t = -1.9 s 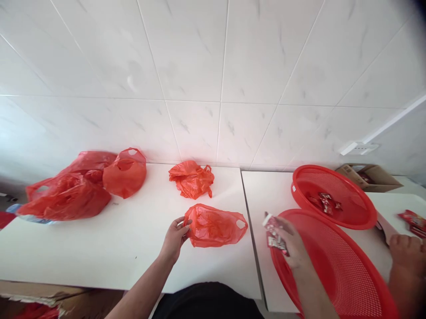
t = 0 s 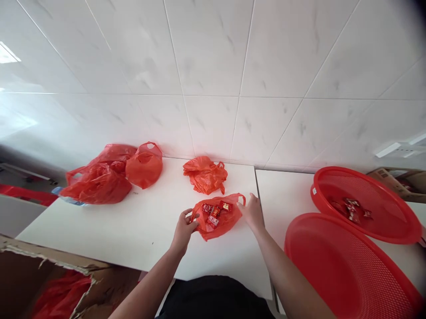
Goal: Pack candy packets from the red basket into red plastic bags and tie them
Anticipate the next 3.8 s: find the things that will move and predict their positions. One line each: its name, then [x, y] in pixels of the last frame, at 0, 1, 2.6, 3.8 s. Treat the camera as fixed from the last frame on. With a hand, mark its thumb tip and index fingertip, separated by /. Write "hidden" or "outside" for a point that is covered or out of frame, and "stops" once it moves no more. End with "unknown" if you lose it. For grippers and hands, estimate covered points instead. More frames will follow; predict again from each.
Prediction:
red plastic bag: [216, 217] [213, 214] [220, 235] [209, 231]
left hand: [200, 221]/[193, 210] [186, 198]/[182, 186] [212, 218]/[212, 220] [192, 232]/[199, 229]
right hand: [240, 202]/[247, 195] [238, 188]/[239, 192] [224, 218]/[218, 212] [248, 234]/[248, 231]

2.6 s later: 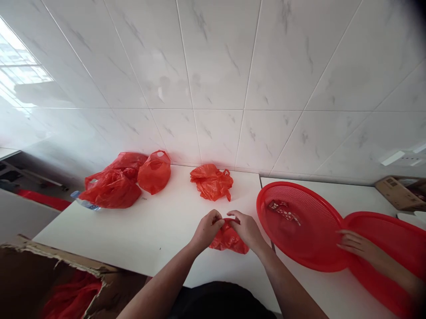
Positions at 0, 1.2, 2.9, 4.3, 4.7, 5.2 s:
red plastic bag: [228, 238] [219, 237] [127, 226] stops
red plastic bag: hidden hidden [216, 180] [212, 236] [215, 233] [218, 233]
left hand: [220, 222]/[220, 224] [200, 237]/[206, 234] [205, 195]/[209, 186] [203, 218]/[206, 216] [189, 222]/[189, 223] [180, 222]/[181, 224]
right hand: [232, 222]/[226, 216] [256, 240]/[255, 238] [236, 231]/[231, 229] [220, 263]/[219, 258] [246, 232]/[247, 230] [248, 225]/[246, 224]

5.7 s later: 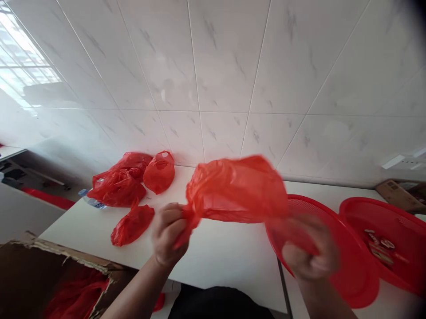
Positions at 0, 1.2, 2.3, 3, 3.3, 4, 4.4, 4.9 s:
red plastic bag: [236, 191] [225, 221] [227, 222] [227, 217] [227, 217] [228, 224] [224, 221] [217, 210]
handful of candy packets: [291, 232] [291, 232] hidden [276, 226] [287, 216] [229, 221] [226, 218] hidden
left hand: [194, 216]/[190, 217] [204, 217]/[203, 219] [208, 220]/[208, 220] [206, 217]/[206, 217] [208, 217]/[210, 215] [211, 217]/[216, 217] [209, 215]/[208, 211] [193, 205]/[189, 201]

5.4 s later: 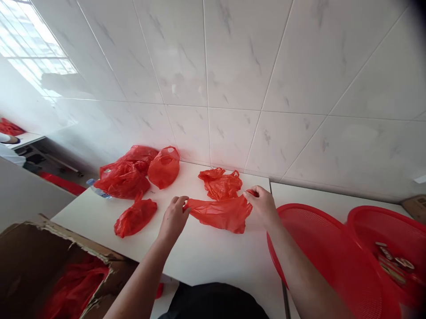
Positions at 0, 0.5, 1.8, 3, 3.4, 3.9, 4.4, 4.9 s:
red plastic bag: [221, 214] [234, 229] [233, 244] [190, 232] [147, 214] stops
red plastic bag: hidden hidden hidden hidden hidden [220, 183] [221, 178] [245, 226]
left hand: [189, 208]/[191, 200] [229, 212]/[229, 202] [223, 226]/[224, 229] [175, 232]/[183, 225] [179, 207]/[180, 196] [212, 179]/[212, 177] [211, 189]/[212, 176] [220, 247]/[232, 244]
right hand: [244, 192]/[248, 196] [236, 210]/[229, 207] [236, 224]/[231, 220] unknown

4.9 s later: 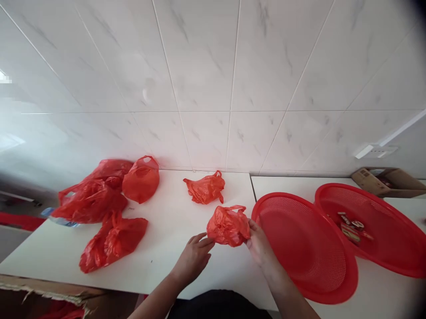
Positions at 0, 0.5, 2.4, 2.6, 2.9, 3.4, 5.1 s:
red plastic bag: [228, 226] [233, 256] [219, 245] [213, 255] [215, 255] [215, 249] [212, 238]
left hand: [207, 254]/[219, 247] [227, 257]/[222, 220] [195, 243]/[194, 234] [199, 243]/[197, 242] [191, 244]/[191, 243] [198, 235]/[196, 242] [200, 230]/[197, 235]
right hand: [238, 225]/[236, 222] [234, 232]/[231, 238] [239, 236]/[239, 236] [227, 256]/[229, 257] [242, 246]/[239, 248] [280, 271]/[267, 267] unknown

